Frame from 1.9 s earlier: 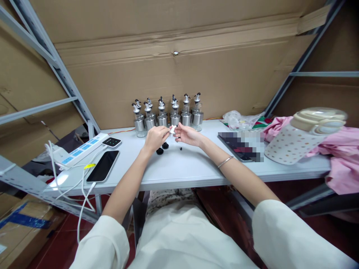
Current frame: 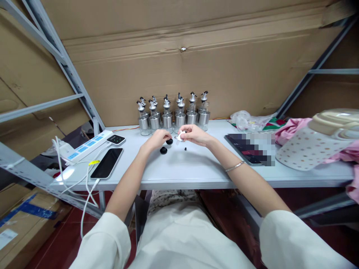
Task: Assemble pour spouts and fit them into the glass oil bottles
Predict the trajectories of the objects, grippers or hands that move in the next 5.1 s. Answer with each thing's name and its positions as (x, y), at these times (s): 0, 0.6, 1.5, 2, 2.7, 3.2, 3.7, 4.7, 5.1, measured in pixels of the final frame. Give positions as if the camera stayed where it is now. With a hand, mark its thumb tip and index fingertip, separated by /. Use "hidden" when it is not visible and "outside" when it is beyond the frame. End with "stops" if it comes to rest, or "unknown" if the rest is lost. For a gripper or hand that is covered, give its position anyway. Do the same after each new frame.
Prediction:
silver metal pour spout: (180, 137) (184, 127) (182, 127) (182, 129) (179, 129) (178, 129) (176, 131) (178, 131) (175, 131)
black round spout stopper: (169, 141) (174, 127) (178, 129) (179, 131) (176, 131) (175, 130) (174, 132) (176, 132) (178, 131)
left hand: (168, 138)/(171, 140) (170, 129)/(170, 130) (174, 134)/(176, 131) (177, 135)/(177, 123) (176, 134)/(177, 127) (175, 134)/(176, 124) (174, 135)/(177, 126) (177, 135)/(175, 128) (171, 127)/(172, 129)
right hand: (179, 137)/(179, 135) (186, 124)/(187, 124) (184, 125)/(183, 124) (183, 126)/(182, 126) (179, 126)/(179, 126) (177, 134)/(176, 128) (177, 136)/(175, 129) (178, 137)/(179, 130) (179, 134)/(177, 128)

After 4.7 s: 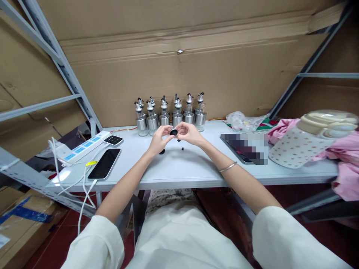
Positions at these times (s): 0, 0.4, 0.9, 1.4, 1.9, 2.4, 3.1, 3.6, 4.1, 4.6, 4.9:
silver metal pour spout: (176, 132) (172, 131) (166, 133) (171, 139) (173, 139) (172, 139) (171, 133) (170, 131) (171, 131) (175, 132) (175, 130)
black round spout stopper: (173, 132) (175, 131) (167, 137) (169, 144) (170, 144) (170, 144) (172, 137) (174, 135) (176, 134) (179, 134) (179, 130)
left hand: (175, 135)/(173, 128) (168, 127)/(169, 129) (167, 128)/(166, 130) (176, 136)/(170, 126) (176, 136)/(170, 128) (175, 135)/(171, 131) (169, 129)/(166, 129) (168, 128)/(165, 128) (166, 126)/(163, 129) (172, 133)/(170, 130) (170, 130)/(166, 129)
right hand: (175, 137)/(176, 131) (176, 134)/(174, 128) (183, 137)/(184, 138) (175, 133)/(180, 131) (174, 132)/(173, 133) (173, 132)/(172, 133) (165, 140)/(171, 130) (166, 138)/(171, 130) (171, 137)/(169, 131) (176, 136)/(171, 123) (169, 136)/(173, 121)

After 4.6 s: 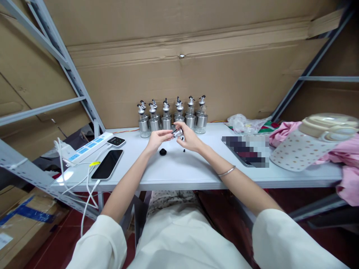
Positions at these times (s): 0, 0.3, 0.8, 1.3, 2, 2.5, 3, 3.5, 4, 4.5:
silver metal pour spout: (177, 134) (177, 132) (178, 131) (179, 132) (178, 134) (190, 131) (204, 128) (212, 118) (205, 121) (201, 123)
black round spout stopper: (181, 136) (181, 132) (182, 131) (183, 134) (181, 138) hidden hidden hidden (203, 125) (201, 127)
glass oil bottle with steel sleeve: (190, 121) (190, 121) (190, 121) (190, 121) (190, 121) (190, 125) (201, 143) (200, 145) stops
left hand: (174, 135)/(172, 132) (172, 132)/(168, 130) (174, 133)/(170, 132) (176, 135)/(175, 130) (175, 136)/(177, 133) (173, 138)/(177, 133) (194, 147)/(190, 127) (205, 149)/(201, 131) (206, 150)/(202, 134) (204, 147)/(201, 132)
right hand: (178, 138)/(173, 125) (170, 138)/(175, 123) (172, 136)/(177, 123) (173, 136)/(180, 124) (173, 137)/(173, 129) (189, 118)/(194, 110) (198, 130)/(204, 124) (215, 107)/(206, 117) (211, 105)/(203, 119) (206, 113)/(199, 123)

